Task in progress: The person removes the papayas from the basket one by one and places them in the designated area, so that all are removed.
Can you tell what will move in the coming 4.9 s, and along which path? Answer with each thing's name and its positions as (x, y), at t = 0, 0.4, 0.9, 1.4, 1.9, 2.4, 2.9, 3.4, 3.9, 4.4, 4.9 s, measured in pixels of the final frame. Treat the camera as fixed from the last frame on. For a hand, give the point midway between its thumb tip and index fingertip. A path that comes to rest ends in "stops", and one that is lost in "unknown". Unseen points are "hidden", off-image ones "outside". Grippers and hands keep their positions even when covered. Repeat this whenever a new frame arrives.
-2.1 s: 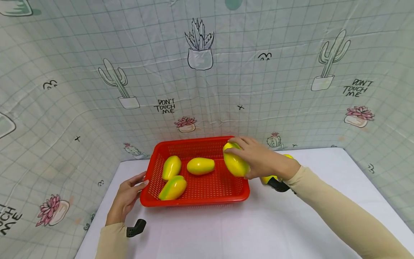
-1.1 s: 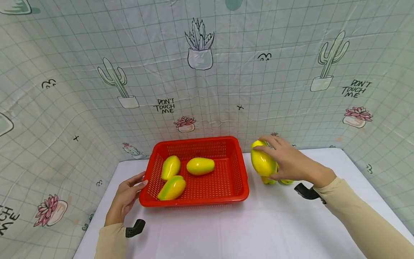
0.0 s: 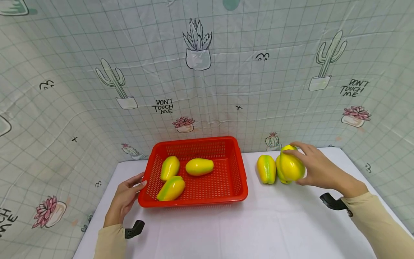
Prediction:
yellow-green papaya: (291, 164) (299, 166) (309, 168) (314, 169) (312, 171) (309, 171) stops
right hand: (290, 167) (297, 169) (306, 171) (310, 172) (309, 173) (306, 172) (303, 172) (304, 170) stops

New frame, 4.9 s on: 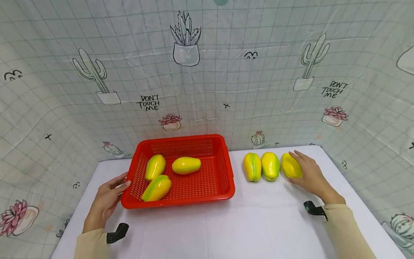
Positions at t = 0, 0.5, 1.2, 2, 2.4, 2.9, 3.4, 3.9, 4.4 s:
right hand: (288, 165) (270, 162) (237, 164) (217, 160) (206, 158) (194, 161) (186, 163) (186, 168) (188, 167)

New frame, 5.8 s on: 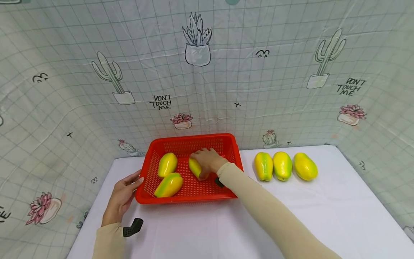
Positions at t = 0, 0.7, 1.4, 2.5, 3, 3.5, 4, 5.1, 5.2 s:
yellow-green papaya: (197, 168) (202, 172) (209, 167) (256, 169) (272, 183) (276, 192) (274, 197) (268, 203) (268, 203)
right hand: (196, 167) (201, 173) (207, 165) (253, 167) (269, 180) (272, 189) (271, 192) (271, 188) (270, 187)

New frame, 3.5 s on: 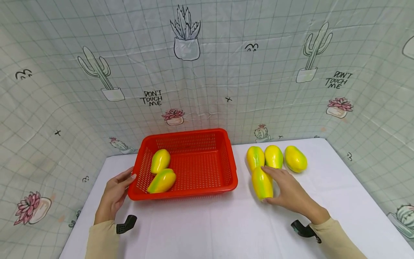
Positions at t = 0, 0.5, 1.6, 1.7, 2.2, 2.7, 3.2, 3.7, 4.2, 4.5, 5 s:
right hand: (263, 183) (263, 185) (262, 182) (262, 181) (254, 172) (236, 163) (213, 164) (196, 163) (181, 166) (176, 169) (171, 173)

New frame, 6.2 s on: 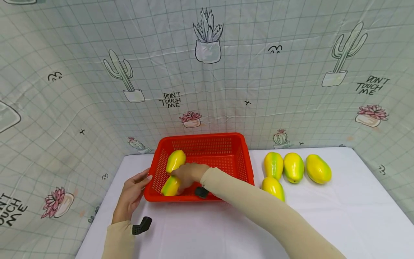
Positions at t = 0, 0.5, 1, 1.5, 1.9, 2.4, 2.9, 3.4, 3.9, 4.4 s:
yellow-green papaya: (171, 186) (172, 187) (179, 186) (186, 182) (186, 185) (191, 181) (195, 175) (209, 165) (229, 157) (259, 155)
right hand: (175, 183) (175, 185) (183, 182) (185, 178) (185, 184) (190, 184) (195, 176) (208, 167) (228, 159) (257, 156)

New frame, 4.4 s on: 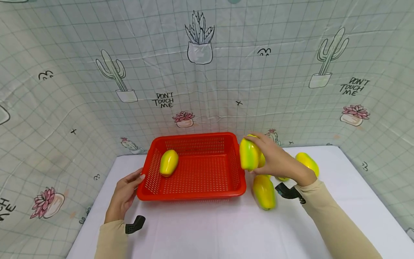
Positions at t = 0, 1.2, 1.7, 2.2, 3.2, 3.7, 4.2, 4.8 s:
yellow-green papaya: (250, 153) (287, 181) (288, 190) (284, 192) stops
right hand: (248, 154) (286, 182) (288, 190) (285, 193) (284, 192) (283, 186) (274, 174) (253, 168)

